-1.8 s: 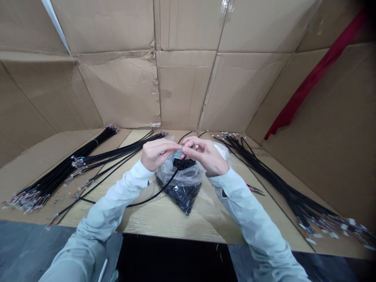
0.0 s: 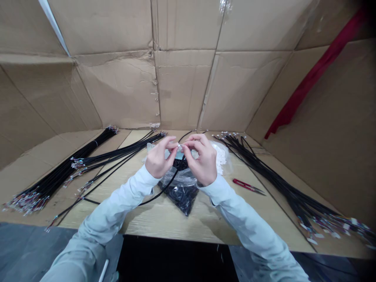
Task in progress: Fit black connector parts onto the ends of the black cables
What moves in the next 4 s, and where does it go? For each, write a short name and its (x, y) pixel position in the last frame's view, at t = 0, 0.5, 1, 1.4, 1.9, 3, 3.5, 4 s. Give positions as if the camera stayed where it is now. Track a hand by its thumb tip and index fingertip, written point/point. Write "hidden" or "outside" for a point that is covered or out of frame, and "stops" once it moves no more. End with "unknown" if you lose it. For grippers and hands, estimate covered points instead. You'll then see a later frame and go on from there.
black cable with wired ends: (148, 201) (147, 204) (146, 204) (146, 207) stops
left hand: (177, 150)/(178, 138) (176, 152)/(182, 148) (179, 149)/(181, 146) (180, 143)/(181, 145) (179, 139)/(177, 146) (178, 142)/(174, 148) stops
right hand: (185, 146)/(183, 148) (185, 147)/(184, 150) (184, 146)/(182, 149) (183, 146)/(184, 150) (180, 145)/(180, 146) (181, 144)/(181, 147) (190, 138)/(188, 140) (186, 149)/(188, 148)

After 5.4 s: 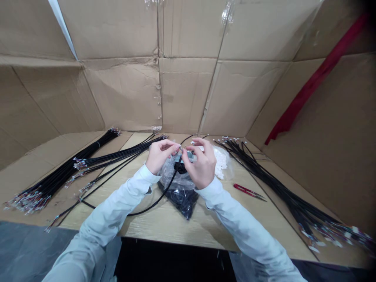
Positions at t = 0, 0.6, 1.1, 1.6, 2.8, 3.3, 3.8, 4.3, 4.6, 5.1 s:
black cable with wired ends: (147, 210) (147, 211) (147, 213) (147, 213) (146, 217) (146, 218) (146, 217) stops
left hand: (181, 146)/(179, 147) (183, 148)/(182, 150) (186, 148)/(182, 150) (185, 147)/(181, 150) (184, 150)/(179, 154) (184, 151)/(180, 154) (185, 150)/(180, 155) (184, 151)/(180, 156) (182, 147)/(179, 151) (183, 149)/(181, 153)

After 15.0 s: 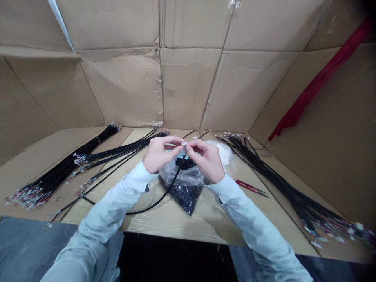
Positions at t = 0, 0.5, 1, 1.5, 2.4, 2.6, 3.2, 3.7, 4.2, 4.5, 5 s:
left hand: (186, 148)/(187, 143) (184, 143)/(184, 140) (183, 143)/(182, 140) (185, 145)/(185, 143) (181, 144)/(180, 142) (181, 143)/(179, 141) (183, 144)/(182, 142) (184, 146)/(183, 143) stops
right hand: (186, 148)/(185, 150) (186, 150)/(185, 140) (189, 147)/(187, 143) (186, 146)/(186, 148) (182, 148)/(183, 148) (184, 149)/(184, 148) (186, 148)/(184, 148) (183, 148)/(183, 149) (189, 149)/(186, 149) stops

